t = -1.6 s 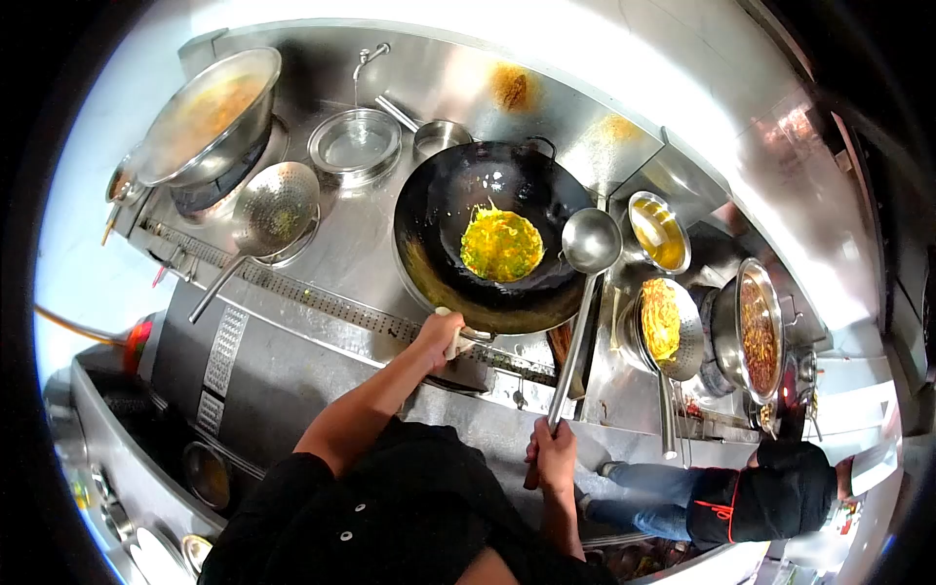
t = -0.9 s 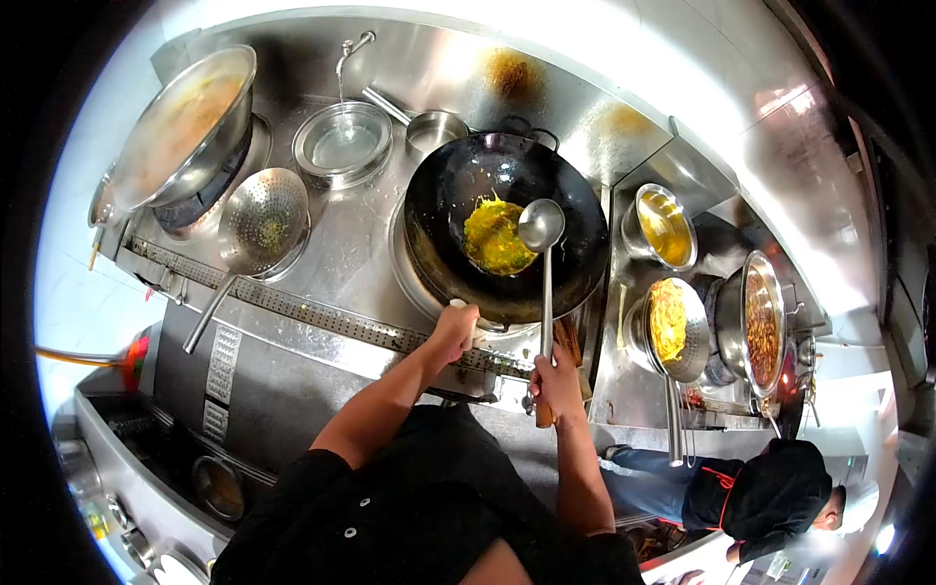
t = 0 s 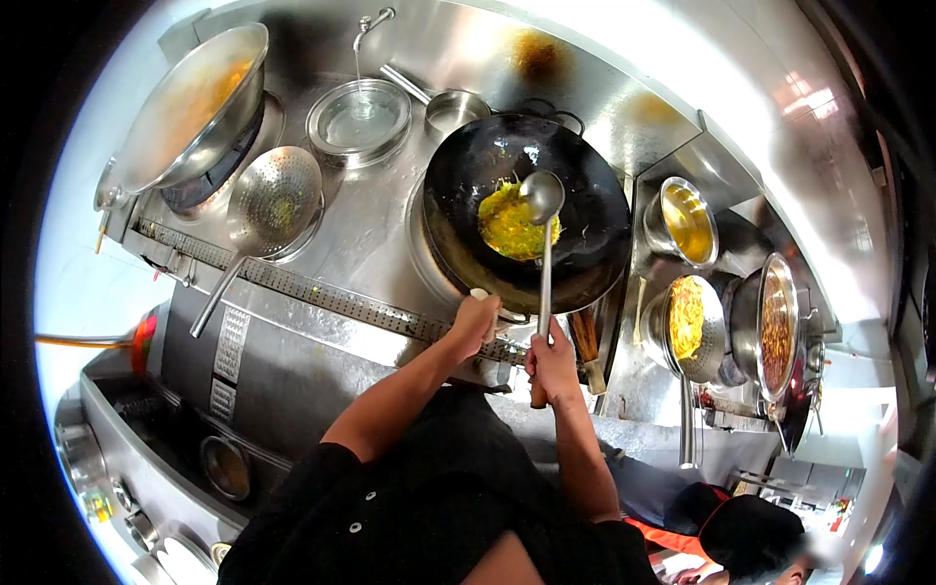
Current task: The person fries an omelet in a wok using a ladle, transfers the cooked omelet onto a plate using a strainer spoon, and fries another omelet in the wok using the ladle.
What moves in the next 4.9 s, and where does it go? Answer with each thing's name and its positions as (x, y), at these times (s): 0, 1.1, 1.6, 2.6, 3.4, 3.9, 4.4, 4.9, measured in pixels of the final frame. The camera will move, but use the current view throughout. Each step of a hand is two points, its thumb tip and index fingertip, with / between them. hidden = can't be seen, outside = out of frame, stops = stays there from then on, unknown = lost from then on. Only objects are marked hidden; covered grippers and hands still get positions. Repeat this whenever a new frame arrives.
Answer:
black wok: (526, 215) (521, 214) (521, 213) (521, 212) (524, 216) (518, 213) (513, 214) (521, 253)
long steel ladle: (547, 256) (548, 234) (527, 268) (572, 234) (569, 260) (567, 258) (578, 264) (597, 289)
yellow omelet with green herbs: (516, 222) (507, 220) (504, 220) (509, 215) (510, 222) (505, 216) (503, 216) (524, 261)
left hand: (497, 299)/(501, 308) (497, 303)/(495, 311) (498, 302)/(498, 306) (498, 301)/(501, 308) (499, 298)/(499, 308) (503, 299)/(498, 305) (496, 302)/(486, 301) (499, 359)/(500, 352)
right hand: (535, 336)/(537, 315) (534, 303)/(533, 292) (533, 333)/(530, 329) (563, 303)/(563, 291) (570, 347)/(570, 333) (564, 340)/(572, 317) (575, 347)/(580, 323) (603, 380)/(606, 352)

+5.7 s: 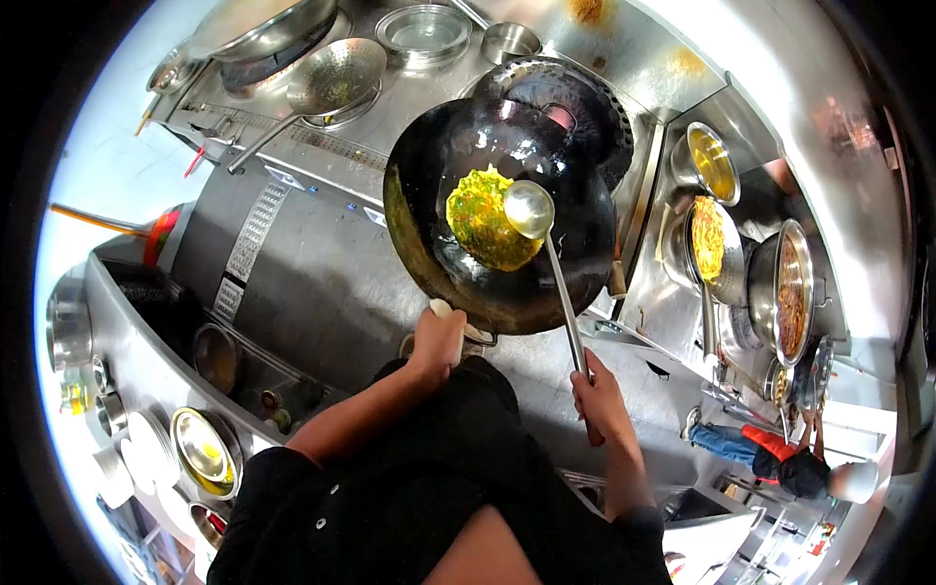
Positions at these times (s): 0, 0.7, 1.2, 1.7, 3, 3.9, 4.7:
long steel ladle: (559, 278) (556, 290) (577, 261) (561, 224) (554, 233) (575, 264) (564, 294)
right hand: (576, 377)/(581, 349) (582, 365)/(570, 352) (585, 343)/(585, 324) (586, 317)/(593, 287) (567, 314)/(566, 294) (591, 353)/(597, 328) (592, 378)/(585, 361)

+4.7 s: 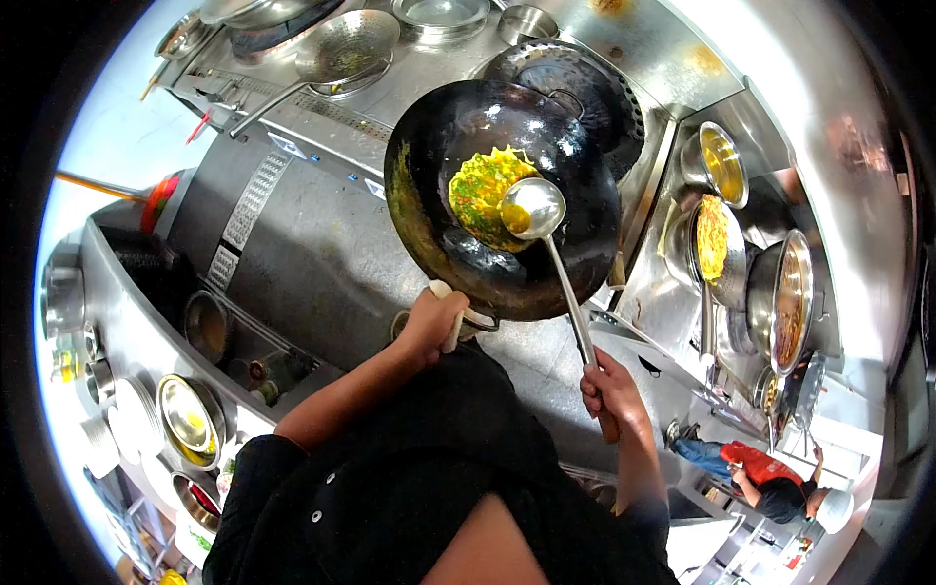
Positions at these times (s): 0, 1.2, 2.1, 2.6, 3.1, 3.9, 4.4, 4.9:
long steel ladle: (563, 278) (567, 225) (568, 267) (590, 248) (576, 193) (556, 262) (527, 245) (538, 194)
yellow omelet with green herbs: (494, 199) (495, 199) (500, 202) (503, 197) (499, 196) (494, 195) (511, 190) (513, 187)
left hand: (467, 294)/(466, 302) (467, 292)/(463, 309) (450, 294)/(448, 295) (449, 293)/(445, 295) (447, 288)/(445, 293) (448, 293)/(450, 293) (459, 287)/(459, 290) (461, 295)/(467, 291)
right hand: (586, 367)/(580, 349) (571, 327)/(584, 301) (580, 349)/(574, 332) (594, 333)/(597, 311) (589, 297)/(603, 269) (573, 348)/(568, 334) (550, 335)/(544, 322) (544, 288)/(548, 268)

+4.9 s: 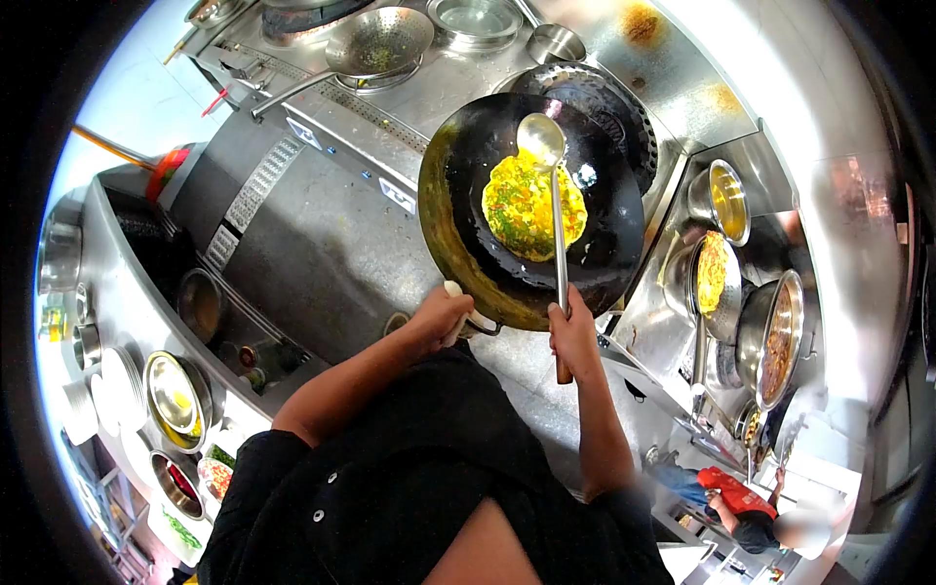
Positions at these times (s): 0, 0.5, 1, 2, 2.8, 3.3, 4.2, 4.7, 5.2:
black wok: (531, 212) (536, 212) (536, 213) (534, 213) (536, 214) (534, 209) (533, 206) (527, 192) (527, 190)
long steel ladle: (557, 216) (581, 272) (547, 265) (555, 281) (571, 280) (553, 290) (582, 270) (576, 259) (562, 269)
yellow omelet with green herbs: (534, 206) (539, 208) (542, 209) (538, 209) (538, 210) (538, 202) (532, 201) (524, 184) (529, 185)
left hand: (472, 306)/(478, 303) (476, 302)/(478, 301) (474, 300)/(473, 306) (479, 298)/(476, 296) (480, 299)/(477, 306) (474, 300)/(478, 295) (466, 295)/(467, 287) (462, 287)/(458, 278) (463, 286)/(459, 277)
right hand: (554, 307)/(559, 289) (572, 355)/(573, 341) (546, 352)/(546, 334) (567, 382)/(576, 356) (581, 381)/(595, 351) (577, 389)/(590, 358) (572, 355)/(576, 339) (564, 348)/(571, 330) (576, 363)/(591, 333)

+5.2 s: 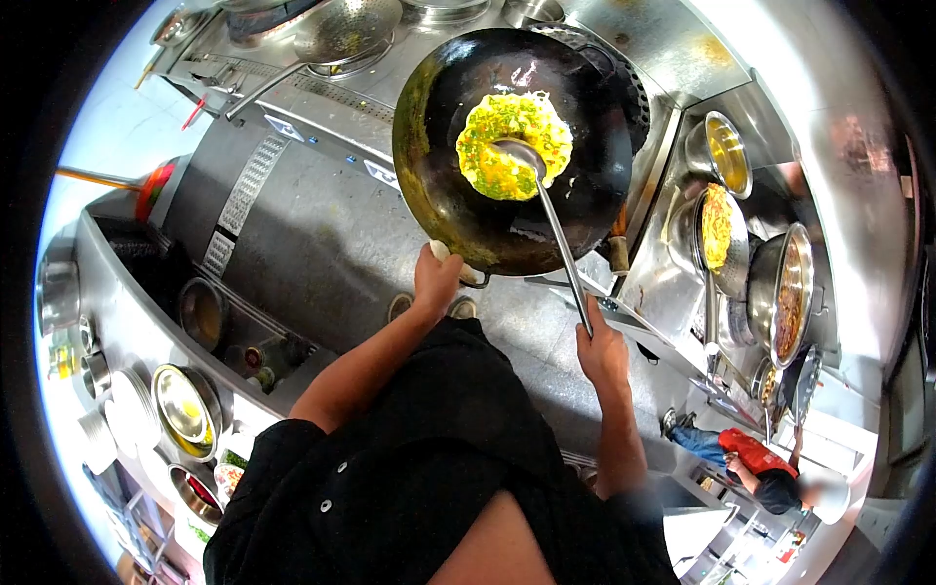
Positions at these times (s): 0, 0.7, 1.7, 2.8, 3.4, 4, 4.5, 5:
long steel ladle: (557, 230) (574, 238) (570, 251) (570, 239) (539, 256) (602, 231) (594, 205) (565, 242)
yellow omelet with green herbs: (513, 146) (515, 153) (512, 155) (509, 164) (512, 162) (512, 164) (508, 174) (504, 175)
right hand: (581, 328)/(594, 295) (595, 346)/(608, 314) (580, 342)/(578, 324) (571, 330)/(575, 308) (559, 347)/(549, 331) (600, 318)/(603, 301) (599, 304)/(610, 280) (578, 343)/(582, 320)

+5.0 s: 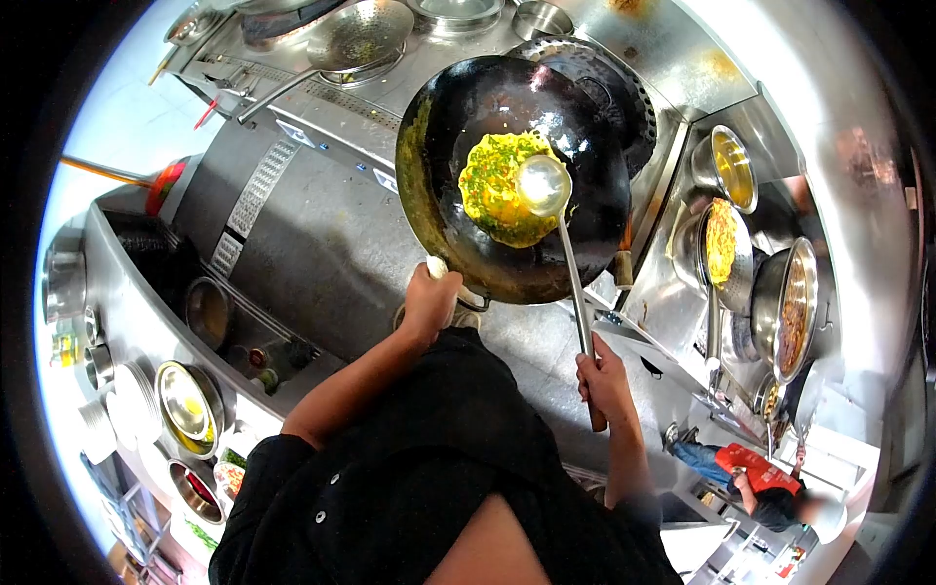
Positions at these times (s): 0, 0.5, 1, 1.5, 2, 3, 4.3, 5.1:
black wok: (513, 180) (512, 179) (512, 180) (516, 181) (531, 183) (529, 194) (519, 198) (521, 199)
long steel ladle: (569, 256) (574, 249) (565, 262) (555, 270) (542, 264) (580, 238) (538, 226) (587, 240)
yellow omelet with green herbs: (510, 189) (512, 188) (511, 189) (519, 188) (538, 190) (530, 204) (516, 208) (519, 208)
left hand: (453, 275)/(447, 273) (458, 277)/(454, 273) (456, 277)/(454, 276) (465, 280)/(464, 280) (471, 283)/(476, 280) (465, 281)/(465, 283) stops
right hand: (579, 357)/(584, 334) (574, 341)/(578, 319) (570, 352)/(571, 332) (562, 369)/(563, 347) (551, 365)/(553, 342) (588, 334)/(592, 309) (549, 309)/(545, 303) (590, 334)/(596, 309)

